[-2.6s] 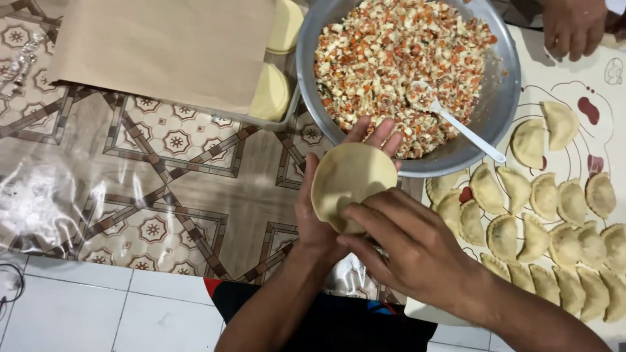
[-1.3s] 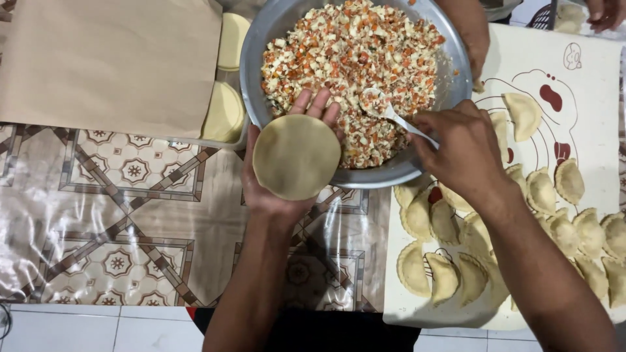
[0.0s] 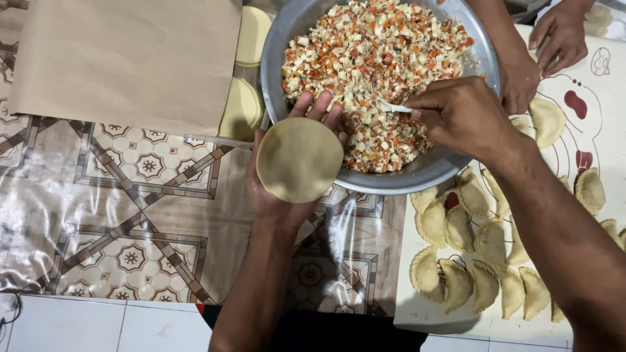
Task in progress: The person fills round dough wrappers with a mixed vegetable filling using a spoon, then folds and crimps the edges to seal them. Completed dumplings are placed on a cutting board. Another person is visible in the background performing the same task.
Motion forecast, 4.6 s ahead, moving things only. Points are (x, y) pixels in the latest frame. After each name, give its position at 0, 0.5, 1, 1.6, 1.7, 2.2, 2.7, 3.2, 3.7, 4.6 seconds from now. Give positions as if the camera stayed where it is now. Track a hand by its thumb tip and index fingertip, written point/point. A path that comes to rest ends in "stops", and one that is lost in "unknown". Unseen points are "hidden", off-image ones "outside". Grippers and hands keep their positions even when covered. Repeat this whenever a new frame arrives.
round dough wrapper: (299, 159) (299, 158) (300, 158) (298, 158) (300, 156) (329, 137) (322, 136) (354, 134) (356, 138) (357, 139)
white plastic spoon: (399, 109) (397, 116) (434, 87) (411, 105) (417, 104) (459, 106) (445, 112) (418, 132) (391, 150) (409, 146)
left hand: (259, 132)/(310, 93) (259, 130)/(310, 92) (258, 127)/(311, 93) (257, 127)/(309, 92) (258, 126)/(311, 90) (291, 105)/(335, 70) (283, 105)/(327, 67) (314, 98)/(366, 58) (318, 103)/(365, 63) (318, 107)/(361, 65)
right hand: (424, 111)/(401, 103) (414, 122)/(404, 114) (455, 92)/(445, 87) (421, 111)/(416, 107) (438, 112)/(429, 106) (480, 119)/(475, 107) (463, 127)/(456, 113) (444, 152)/(435, 137) (428, 173)/(412, 157) (437, 175)/(435, 162)

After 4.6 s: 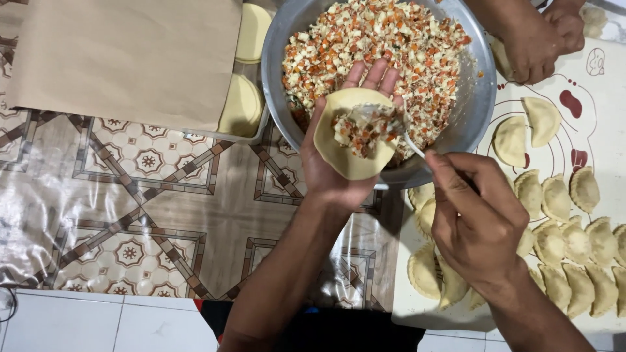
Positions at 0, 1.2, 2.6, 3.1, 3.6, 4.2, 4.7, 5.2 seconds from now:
round dough wrapper: (357, 133) (366, 144) (372, 142) (369, 138) (361, 129) (358, 127) (339, 126) (335, 123)
white plastic spoon: (408, 140) (413, 141) (419, 143) (464, 119) (486, 124) (464, 127) (445, 112) (437, 105)
left hand: (319, 101)/(361, 60) (347, 96)/(400, 75) (349, 97)/(397, 73) (352, 96)/(388, 75) (341, 90)/(383, 61) (338, 93)/(377, 58) (316, 91)/(357, 56) (304, 91)/(353, 50)
right hand: (436, 168)/(434, 155) (461, 132)/(439, 127) (477, 141)/(462, 141) (473, 145)/(477, 124) (494, 150)/(493, 130) (493, 155)/(473, 138) (474, 126)/(460, 116) (484, 143)/(451, 116)

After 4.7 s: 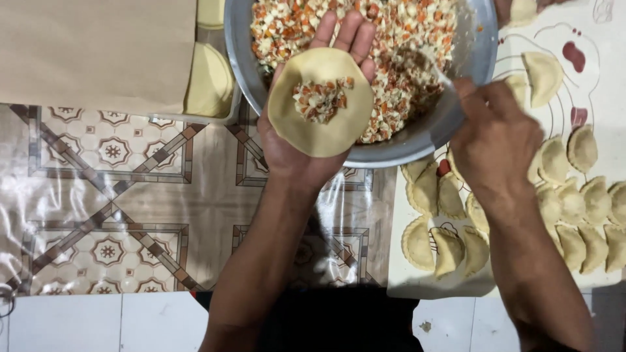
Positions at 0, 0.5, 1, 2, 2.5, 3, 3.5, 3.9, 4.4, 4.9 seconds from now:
round dough wrapper: (320, 102) (315, 98) (312, 103) (312, 99) (305, 94) (308, 92) (307, 93) (312, 94) stops
white plastic spoon: (440, 76) (432, 68) (490, 55) (457, 57) (465, 64) (442, 84) (435, 85) (457, 69) (473, 82) (456, 72)
left hand: (287, 61)/(336, 13) (271, 62)/(332, 6) (277, 66)/(326, 15) (274, 57)/(327, 12) (262, 59)/(317, 5) (268, 55)/(318, 5) (270, 55)/(317, 10) (275, 55)/(320, 12) (282, 53)/(327, 9) (278, 51)/(326, 8)
right hand: (473, 92)/(457, 80) (484, 110)/(448, 80) (512, 76)/(504, 64) (488, 72)/(477, 56) (502, 75)/(485, 53) (475, 83)/(458, 78) (478, 85)/(453, 83) (500, 73)/(485, 62) (508, 78)/(502, 70) (501, 64)/(482, 65)

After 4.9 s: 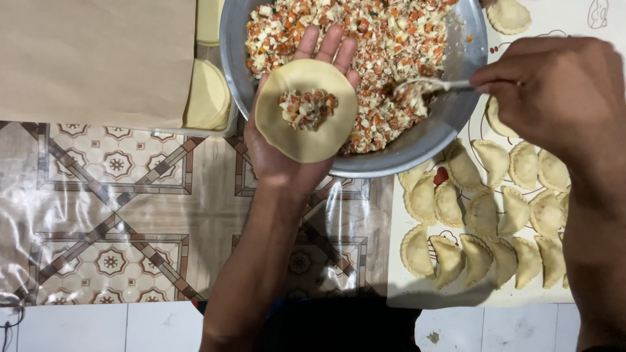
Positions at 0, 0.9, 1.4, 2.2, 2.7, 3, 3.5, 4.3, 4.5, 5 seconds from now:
round dough wrapper: (305, 110) (304, 110) (312, 112) (335, 117) (336, 117) (337, 115) (339, 115) (329, 124) (324, 131) (304, 166)
white plastic spoon: (448, 85) (429, 114) (466, 90) (383, 118) (403, 126) (399, 131) (406, 130) (439, 116) (435, 143) (435, 143)
left hand: (268, 73)/(317, 29) (268, 74)/(314, 33) (277, 72)/(323, 32) (296, 81)/(349, 36) (297, 80)/(349, 32) (293, 80)/(349, 31) (300, 76)/(350, 32) (282, 92)/(335, 37) (270, 103)/(324, 43) (255, 136)/(304, 70)
right hand: (491, 76)/(473, 77) (461, 113)/(454, 104) (494, 93)/(498, 78) (448, 136)/(421, 134) (442, 150)/(445, 147) (434, 152)/(437, 148) (441, 151)/(443, 148) (459, 135)/(452, 112) (406, 160)/(414, 153) (311, 220)/(317, 210)

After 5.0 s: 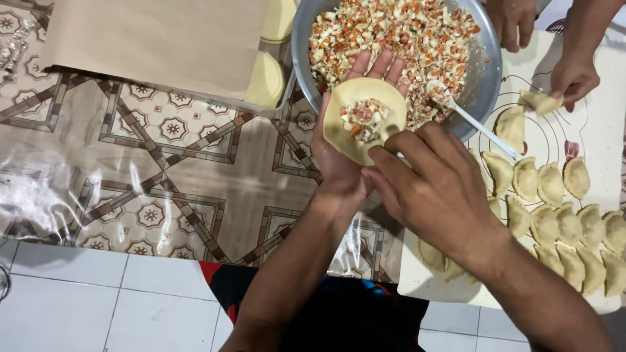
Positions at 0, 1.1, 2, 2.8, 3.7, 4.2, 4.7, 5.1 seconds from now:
left hand: (331, 90)/(368, 51) (331, 104)/(370, 64) (334, 104)/(378, 75) (338, 93)/(388, 73) (386, 127)/(386, 88) (393, 114)/(385, 100) (380, 103)/(383, 95) (384, 105)/(384, 94)
right hand: (365, 164)/(373, 154) (391, 158)/(375, 158) (389, 119)/(391, 112) (391, 98)/(397, 89) (392, 106)/(397, 105) (394, 108)/(400, 108) (393, 129)/(406, 107) (393, 141)/(410, 108)

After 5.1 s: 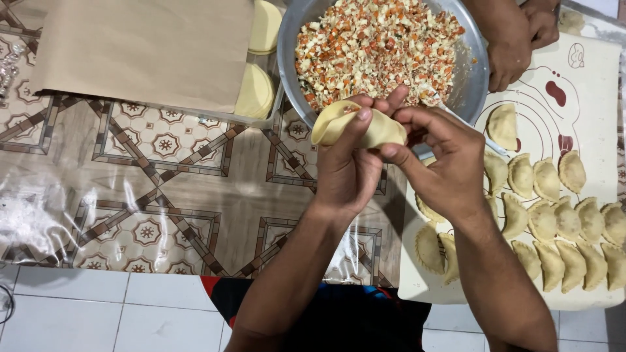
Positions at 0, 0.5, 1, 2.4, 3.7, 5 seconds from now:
round dough wrapper: (358, 126) (356, 127) (353, 141) (365, 150) (370, 158) (344, 146)
left hand: (367, 114)/(367, 103) (363, 114)/(363, 102) (364, 130)/(377, 128) (359, 126)/(378, 115) (338, 123)/(373, 104) (361, 137)/(365, 118)
right hand: (380, 148)/(395, 115) (387, 140)/(393, 133) (357, 154)/(356, 115) (361, 119)/(358, 122) (347, 139)/(344, 137) (366, 142)/(370, 138)

